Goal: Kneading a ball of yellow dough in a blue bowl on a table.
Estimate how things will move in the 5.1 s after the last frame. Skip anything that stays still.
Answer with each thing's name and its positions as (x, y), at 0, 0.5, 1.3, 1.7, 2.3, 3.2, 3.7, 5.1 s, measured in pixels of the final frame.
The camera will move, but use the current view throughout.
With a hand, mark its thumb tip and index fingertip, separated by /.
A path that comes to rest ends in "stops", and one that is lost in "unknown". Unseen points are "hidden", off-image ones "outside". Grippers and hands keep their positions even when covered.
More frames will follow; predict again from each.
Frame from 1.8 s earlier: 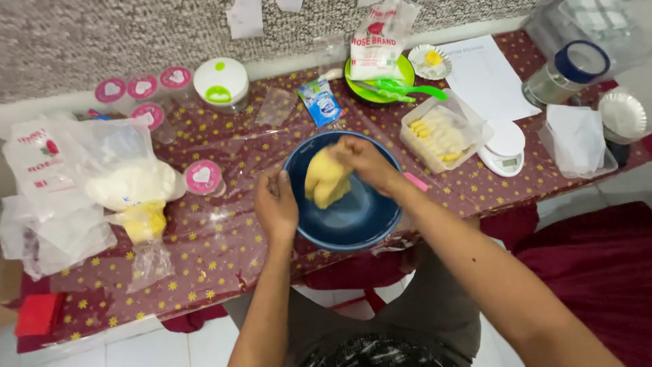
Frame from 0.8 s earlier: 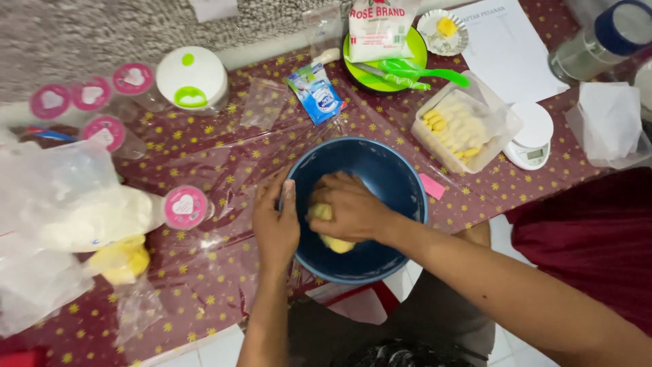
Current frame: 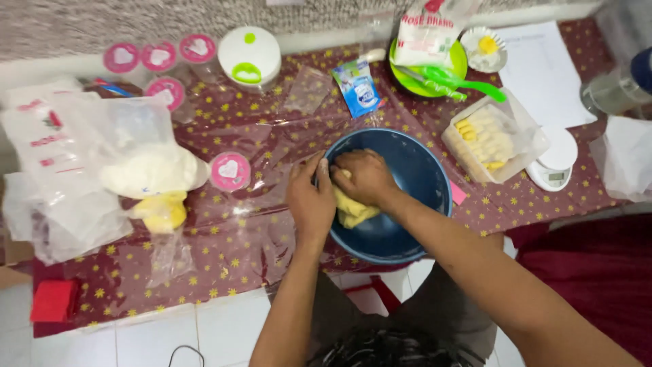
yellow dough ball: (354, 204) (373, 234) (370, 204) (371, 214) (379, 214) (376, 205) (373, 204) (383, 214)
blue mixing bowl: (385, 196) (388, 199) (380, 184) (392, 203) (389, 201) (390, 199) (393, 202) (388, 213)
left hand: (322, 161)/(323, 151) (328, 165)/(326, 158) (322, 159)/(327, 144) (328, 171)/(328, 163) (328, 170)/(331, 157) (329, 169)/(329, 157) (338, 165)/(337, 156) (268, 193)/(204, 201)
right hand: (331, 170)/(339, 171) (350, 213)/(360, 190) (331, 187)/(345, 188) (337, 181)/(345, 186) (339, 220)/(356, 208) (336, 179)/(349, 184) (341, 189)/(349, 175) (393, 200)/(399, 142)

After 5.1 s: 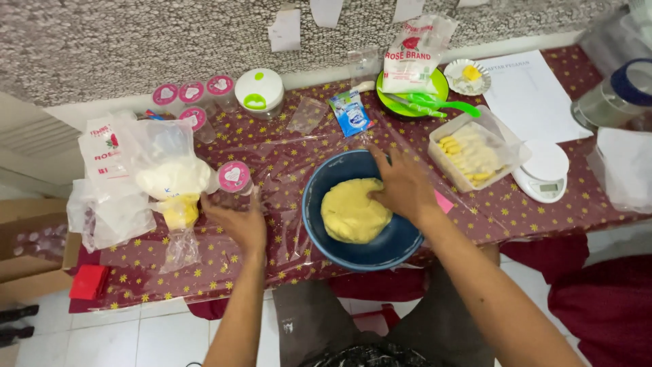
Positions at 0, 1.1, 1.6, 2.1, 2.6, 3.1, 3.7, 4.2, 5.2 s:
plastic water cup with pink lid: (234, 177) (321, 184) (331, 187) (335, 193) (335, 192) (336, 193) (307, 177) (235, 150) (231, 153)
left hand: (260, 191)/(205, 193) (333, 207)/(325, 164) (333, 207)/(333, 167) (336, 213)/(341, 174) (335, 214)/(341, 174) (335, 213)/(341, 172) (325, 200)/(308, 159) (255, 150)/(225, 144) (310, 180)/(310, 174)
right hand: (370, 199)/(371, 145) (374, 183)/(375, 144) (377, 180)/(376, 142) (375, 181)/(377, 142) (375, 182)/(377, 143) (374, 181)/(376, 143) (375, 178)/(376, 142) (370, 181)/(376, 143) (381, 206)/(383, 183)

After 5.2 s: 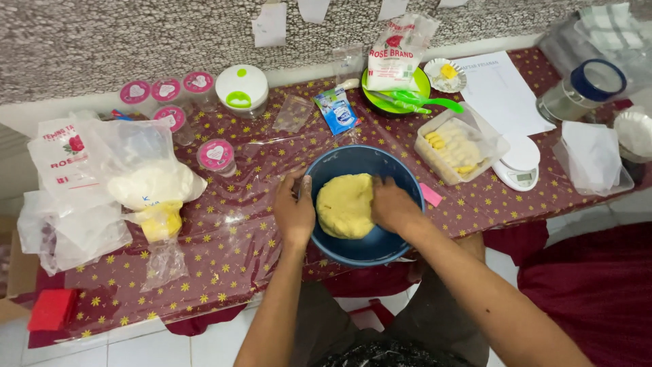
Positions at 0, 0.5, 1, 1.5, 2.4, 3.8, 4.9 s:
yellow dough ball: (346, 206) (344, 207) (340, 205) (344, 208) (348, 211) (341, 214) (340, 229)
right hand: (376, 204)/(376, 181) (367, 206)/(360, 192) (331, 221)/(354, 179) (359, 227)/(355, 183) (384, 228)/(345, 189) (350, 217)/(341, 204) (332, 230)/(328, 215)

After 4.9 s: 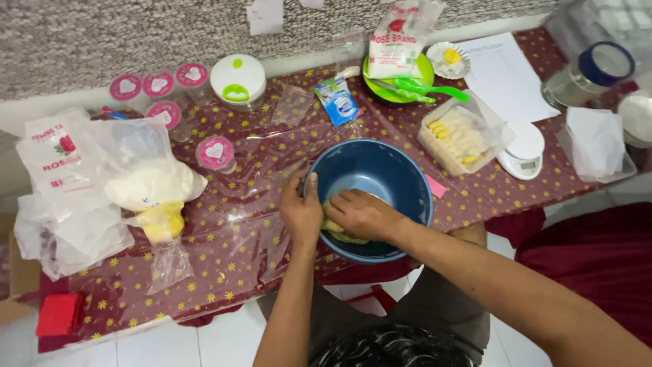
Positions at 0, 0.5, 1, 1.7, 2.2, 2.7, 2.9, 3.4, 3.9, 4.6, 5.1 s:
yellow dough ball: (343, 222) (360, 207) (346, 217) (353, 209) (362, 224) (363, 212) (361, 205) (360, 203) (371, 215) (361, 203) (357, 203)
right hand: (335, 223)/(331, 209) (346, 192)/(362, 183) (337, 224)/(341, 208) (328, 193)/(326, 180) (325, 224)/(340, 212) (333, 234)/(333, 218) (327, 224)/(327, 209) (318, 198)/(329, 196) (342, 244)/(339, 221) (326, 215)/(332, 206) (324, 198)/(326, 190)

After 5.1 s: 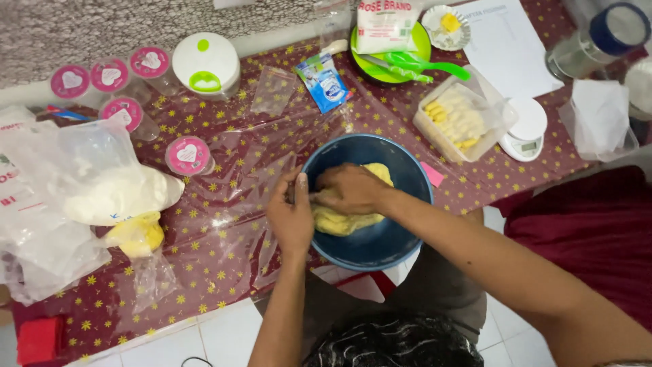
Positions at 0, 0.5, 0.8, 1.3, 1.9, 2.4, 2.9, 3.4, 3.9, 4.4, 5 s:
yellow dough ball: (349, 204) (345, 201) (337, 208) (336, 209) (340, 213) (346, 213) (347, 231) (331, 222) (343, 214) (349, 214) (371, 217)
left hand: (302, 177)/(303, 170) (305, 178)/(310, 174) (302, 181)/(304, 180) (296, 177)/(303, 175) (298, 179)/(299, 173) (298, 186)/(296, 182) (299, 187)/(299, 182) (296, 182)/(295, 174) (300, 184)/(299, 175) (303, 189)/(302, 186) (305, 186)/(303, 182)
right hand: (314, 201)/(315, 190) (354, 196)/(361, 168) (332, 237)/(341, 221) (306, 203)/(317, 200) (309, 181)/(322, 187) (320, 195)/(343, 174) (335, 220)/(361, 219) (317, 223)/(322, 209) (314, 192)/(322, 191) (329, 170)/(337, 181) (374, 230)/(350, 186)

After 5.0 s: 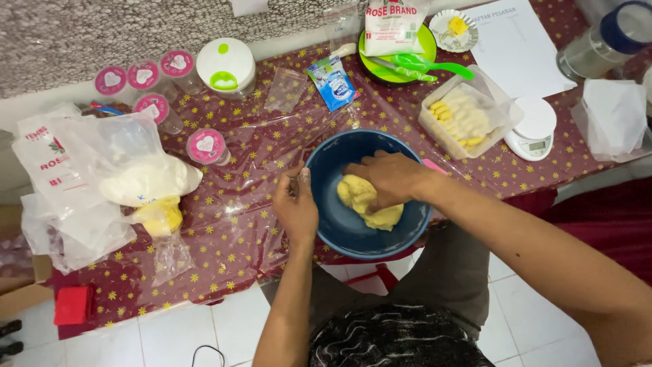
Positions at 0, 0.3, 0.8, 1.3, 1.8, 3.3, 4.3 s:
yellow dough ball: (369, 202) (365, 194) (360, 209) (360, 203) (347, 190) (356, 188) (343, 197)
blue mixing bowl: (368, 195) (365, 193) (366, 192) (362, 187) (356, 182) (358, 186) (367, 193)
right hand: (370, 214)/(350, 173) (351, 197)/(349, 162) (333, 185)/(358, 181) (325, 210)/(330, 199) (314, 178)/(324, 178) (316, 174)/(324, 178) (345, 180)/(345, 178)

